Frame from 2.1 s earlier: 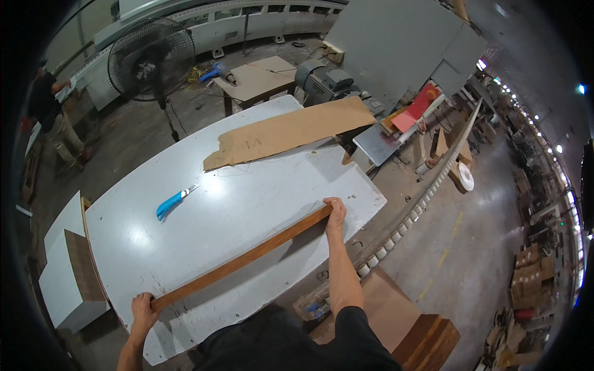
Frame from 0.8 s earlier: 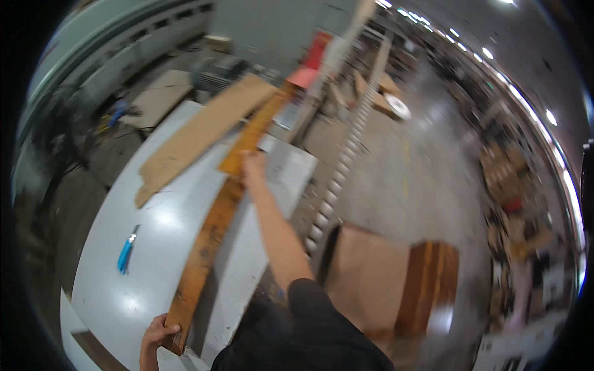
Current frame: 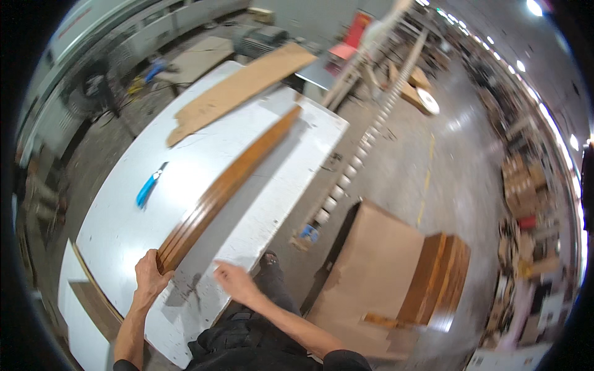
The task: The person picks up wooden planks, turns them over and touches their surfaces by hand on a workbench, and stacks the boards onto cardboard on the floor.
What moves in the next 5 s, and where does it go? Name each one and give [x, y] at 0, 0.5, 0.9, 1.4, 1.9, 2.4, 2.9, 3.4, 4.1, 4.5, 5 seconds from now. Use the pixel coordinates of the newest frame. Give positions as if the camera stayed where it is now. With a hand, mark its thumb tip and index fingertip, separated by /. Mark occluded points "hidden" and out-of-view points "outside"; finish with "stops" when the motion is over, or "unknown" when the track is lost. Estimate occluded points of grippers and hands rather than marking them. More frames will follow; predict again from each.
bundle of brown wooden planks: [221, 188] [212, 223] [202, 228] [197, 228] [205, 222] [205, 221] [201, 216] [204, 207] [200, 215] [203, 214] [204, 221]
left hand: [173, 274]/[158, 260] [156, 326]/[139, 316] [155, 322]/[129, 308] [148, 321]/[134, 312] [152, 314]/[139, 305] [152, 314]/[140, 306] [148, 311]/[137, 305] [147, 306]/[132, 305] [143, 304]/[134, 294] [149, 307]/[135, 307] [150, 310]/[139, 302]
right hand: [217, 273]/[216, 263] [278, 118]/[277, 119] [283, 131]/[272, 134] [269, 140]/[265, 140] [272, 138]/[269, 140] [273, 139]/[268, 139] [266, 142]/[272, 134] [215, 247]/[214, 240] [200, 261]/[199, 256] [199, 251]/[198, 245] [228, 201]/[226, 193]

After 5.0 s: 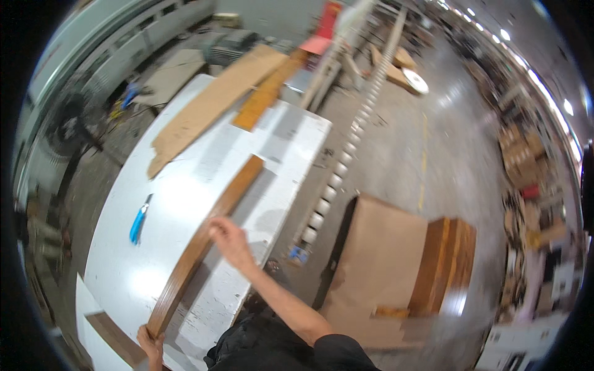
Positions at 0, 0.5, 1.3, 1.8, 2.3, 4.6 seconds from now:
bundle of brown wooden planks: [200, 243] [213, 247] [197, 248] [206, 238] [203, 245] [266, 323]
brown wooden plank: [271, 87] [255, 89] [203, 235] [146, 268] [236, 259] hidden
right hand: [214, 229]/[211, 220] [253, 110]/[253, 113] [195, 306]/[192, 299] [178, 347]/[173, 337] [208, 342]/[215, 336] [416, 315]/[398, 307]

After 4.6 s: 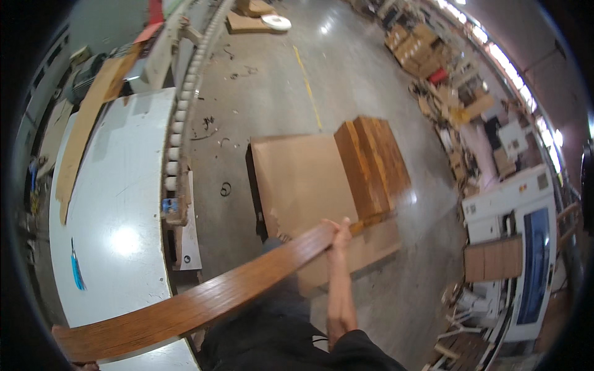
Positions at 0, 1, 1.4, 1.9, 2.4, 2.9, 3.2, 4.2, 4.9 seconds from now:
bundle of brown wooden planks: [213, 299] [349, 168] [347, 160] [349, 169] [350, 171] [347, 172] [351, 174] hidden hidden
brown wooden plank: [122, 74] [122, 74] [122, 74] [122, 74] [122, 74] [122, 74] [122, 74] [122, 74] [116, 137]
right hand: [347, 218]/[324, 219] [398, 231]/[392, 230] [381, 217]/[379, 222] [379, 213]/[378, 222] [379, 210]/[375, 215] [380, 214]/[376, 220] [364, 239]/[360, 244] [328, 250]/[325, 249] [187, 272]/[180, 263]

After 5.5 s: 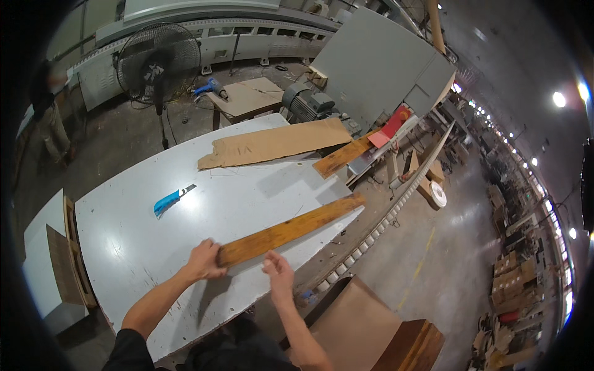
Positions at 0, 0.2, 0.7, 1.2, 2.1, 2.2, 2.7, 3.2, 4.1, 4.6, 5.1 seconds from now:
brown wooden plank: [288, 231] [250, 236] [231, 237] [234, 242] [233, 235] [222, 242] [206, 246] [252, 346] [391, 349] [411, 344] [402, 351]
brown wooden plank: [345, 155] [345, 155] [313, 160] [243, 219] [250, 228] [233, 234] [214, 247] [274, 362] [414, 359] [423, 346] [410, 352]
left hand: [224, 269]/[219, 249] [187, 290]/[178, 266] [210, 258]/[204, 247] [152, 283]/[151, 281] [144, 299]/[139, 292] [133, 310]/[125, 303] [104, 311]/[92, 297] [129, 263]/[115, 221] [433, 299]/[428, 283] [437, 310]/[433, 304] [424, 315]/[422, 310]
right hand: [268, 256]/[270, 248] [292, 209]/[290, 208] [289, 186]/[290, 188] [255, 225]/[254, 229] [306, 184]/[306, 184] [303, 187]/[301, 184] [305, 185]/[297, 185] [358, 365]/[345, 364] outside outside outside

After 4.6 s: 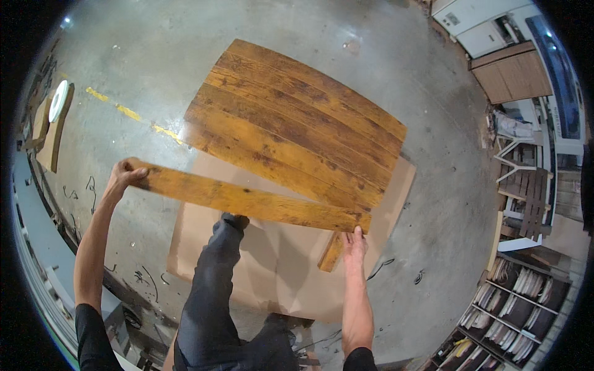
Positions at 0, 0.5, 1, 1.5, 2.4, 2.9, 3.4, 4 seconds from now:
brown wooden plank: [246, 202] [266, 181] [273, 182] [243, 231] [278, 190] [283, 177] [279, 183] [279, 183]
brown wooden plank: [246, 201] [266, 181] [272, 182] [244, 229] [277, 190] [283, 176] [278, 182] [278, 182]
left hand: [148, 170]/[142, 167] [183, 132]/[177, 133] [158, 124]/[169, 130] [154, 142]/[160, 145] [159, 111]/[168, 119] [186, 93]/[192, 106] [155, 202]/[151, 203] [284, 313]/[278, 307]
right hand: [358, 226]/[357, 224] [359, 224]/[378, 225] [381, 221]/[375, 216] unknown

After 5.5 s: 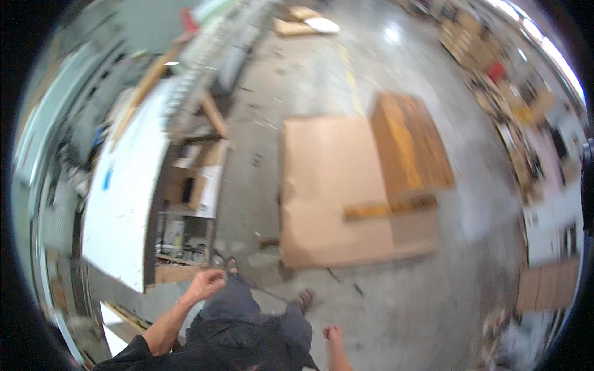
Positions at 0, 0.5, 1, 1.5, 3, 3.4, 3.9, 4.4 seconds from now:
brown wooden plank: [141, 91] [141, 91] [145, 85] [160, 84] [130, 140] [144, 128] [140, 115] [126, 136]
brown wooden plank: hidden hidden hidden hidden [166, 67] [166, 63] [152, 97] [140, 136]
left hand: [224, 283]/[223, 272] [144, 205]/[143, 200] [163, 135]/[149, 128] [159, 172]/[155, 163] [149, 208]/[151, 216] [153, 185]/[162, 193] [155, 159]/[163, 165] [140, 214]/[137, 206]
right hand: [329, 326]/[326, 326] [266, 235]/[271, 236] [201, 192]/[202, 190] [174, 142]/[175, 139] [162, 142]/[167, 136] [176, 83]/[180, 86] [161, 155]/[167, 165] [154, 174]/[143, 167]

